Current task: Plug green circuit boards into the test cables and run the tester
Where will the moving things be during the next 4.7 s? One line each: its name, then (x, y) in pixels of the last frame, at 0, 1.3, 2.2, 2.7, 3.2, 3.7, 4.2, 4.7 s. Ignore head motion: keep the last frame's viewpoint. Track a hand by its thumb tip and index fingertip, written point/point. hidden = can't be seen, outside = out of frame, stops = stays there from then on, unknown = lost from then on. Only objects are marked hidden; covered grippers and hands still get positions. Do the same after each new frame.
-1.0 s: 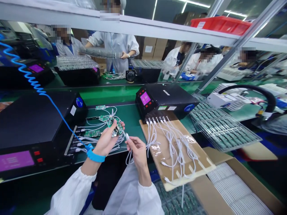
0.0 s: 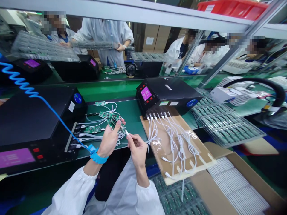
bunch of green circuit boards: (113, 122) (122, 127) (124, 130) (124, 131) (124, 130) (126, 128) (123, 128) (122, 127)
green circuit board: (122, 127) (126, 132) (129, 134) (129, 133) (129, 133) (130, 134) (126, 136) (131, 125)
white test cable: (127, 134) (126, 146) (127, 149) (124, 149) (126, 149) (127, 149) (125, 148) (129, 134)
left hand: (122, 120)/(122, 120) (125, 123)/(129, 127) (131, 131)/(132, 133) (132, 131)/(132, 131) (133, 128)/(133, 129) (134, 126)/(133, 130) (130, 123)/(130, 127) (129, 123)/(127, 129)
right hand: (127, 136)/(126, 136) (133, 130)/(132, 128) (135, 134)/(133, 132) (135, 133)/(133, 132) (135, 134)/(134, 134) (133, 143)/(137, 137) (125, 149)/(124, 150) (127, 136)/(128, 136)

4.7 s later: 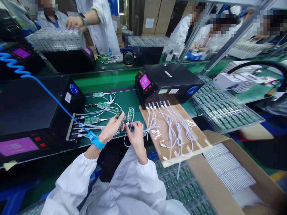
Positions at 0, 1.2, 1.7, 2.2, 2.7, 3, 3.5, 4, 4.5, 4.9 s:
bunch of green circuit boards: (120, 116) (131, 111) (133, 108) (133, 108) (130, 110) (130, 111) (128, 109) (138, 118) stops
green circuit board: hidden hidden (139, 113) (139, 113) (138, 114) (138, 115) (135, 114) (144, 122) (146, 121) (146, 121)
white test cable: hidden (144, 121) (140, 124) (140, 124) (140, 124) (140, 124) (138, 123) (139, 135) stops
left hand: (127, 112)/(125, 119) (136, 105)/(136, 110) (138, 105)/(139, 108) (141, 106)/(139, 110) (141, 108)/(136, 110) (141, 110)/(137, 111) (131, 102)/(134, 106) (143, 110)/(143, 118) (146, 113)/(143, 122) (146, 114)/(144, 121)
right hand: (126, 125)/(128, 126) (141, 126)/(139, 126) (141, 128)/(136, 128) (141, 128)/(136, 129) (141, 127)/(137, 128) (141, 127)/(136, 130) (145, 127)/(143, 128) (149, 119)/(148, 117) (148, 117)/(146, 118) (148, 117)/(145, 117)

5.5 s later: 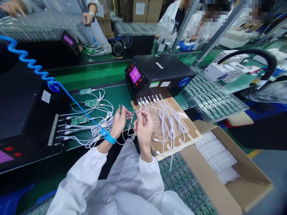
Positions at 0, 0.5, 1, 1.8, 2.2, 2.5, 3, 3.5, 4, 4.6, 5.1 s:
bunch of green circuit boards: (121, 111) (109, 123) (119, 126) (132, 123) (129, 119) (130, 120) (130, 121) (132, 121) (139, 124) (140, 125) (141, 125)
green circuit board: (131, 121) (130, 112) stops
green circuit board: hidden hidden hidden (143, 125) (142, 123) (143, 122) (143, 124) (145, 125) (151, 129) (152, 130) (153, 132)
white test cable: (128, 133) hidden hidden hidden hidden hidden hidden hidden (126, 122) stops
white test cable: hidden hidden (155, 139) (155, 131) (149, 131) (150, 130) (150, 130) (150, 132) hidden hidden hidden
left hand: (125, 104)/(127, 110) (109, 113)/(114, 114) (123, 118)/(127, 119) (139, 117)/(138, 118) (138, 115)/(136, 116) (139, 117)/(137, 116) (140, 119)/(138, 116) (144, 120)/(139, 117) (146, 121)/(148, 127) (147, 123)/(148, 129) (150, 124)/(149, 132)
right hand: (139, 112)/(137, 112) (127, 105)/(128, 106) (162, 144)/(152, 138) (158, 135)/(154, 131) (154, 135)/(151, 135) (154, 134)/(151, 134) (155, 134)/(151, 134) (155, 133)/(157, 129) (151, 122)/(148, 121) (153, 125)/(149, 123) (153, 126)/(148, 125)

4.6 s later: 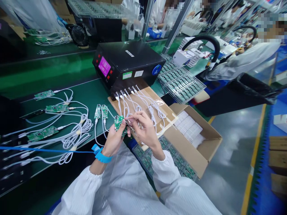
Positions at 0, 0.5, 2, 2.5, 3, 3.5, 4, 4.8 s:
bunch of green circuit boards: (118, 122) (120, 123) (112, 136) (131, 121) (132, 120) (129, 116) (128, 116) (126, 116)
green circuit board: (130, 126) (130, 128) (137, 133) stops
white test cable: hidden hidden (153, 150) (141, 134) (138, 134) (144, 131) (143, 132) (142, 131)
left hand: (125, 120)/(128, 125) (128, 120)/(129, 127) (118, 132)/(119, 131) (127, 108)/(135, 113) (128, 108)/(135, 112) (136, 116)/(134, 114) (132, 116)/(132, 113) (131, 117)/(131, 114)
right hand: (132, 119)/(127, 119) (132, 121)/(127, 121) (155, 148)/(149, 146) (143, 138)/(141, 136) (141, 138)/(140, 136) (146, 133)/(144, 133) stops

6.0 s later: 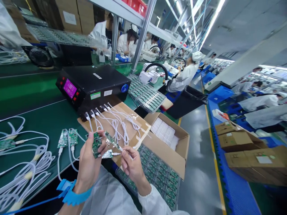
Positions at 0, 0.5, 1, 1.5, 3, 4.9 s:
green circuit board: (112, 141) (112, 144) (111, 146) (111, 146) (122, 151) hidden
green circuit board: (96, 144) (102, 149) (99, 149) (101, 149) (112, 146) hidden
left hand: (97, 131)/(103, 132) (109, 138)/(112, 138) (107, 139)/(110, 137) (106, 138)/(111, 138) (123, 141)/(121, 147) (132, 150)/(127, 128)
right hand: (123, 151)/(121, 152) (121, 151)/(120, 153) (120, 152)/(119, 151) (140, 139)/(132, 144) (124, 144)/(122, 143) unknown

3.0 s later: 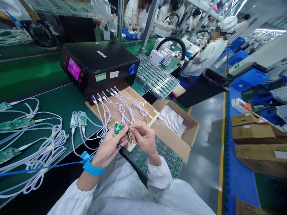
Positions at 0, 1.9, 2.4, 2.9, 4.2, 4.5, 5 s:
green circuit board: (119, 130) hidden (136, 119) (136, 119) (137, 121) (139, 121) (142, 120)
left hand: (130, 126)/(129, 131) (139, 134)/(134, 112) (134, 117)/(131, 113) (137, 117)/(132, 114) (141, 120)/(133, 117) (144, 120)/(138, 118) (142, 114)/(140, 116)

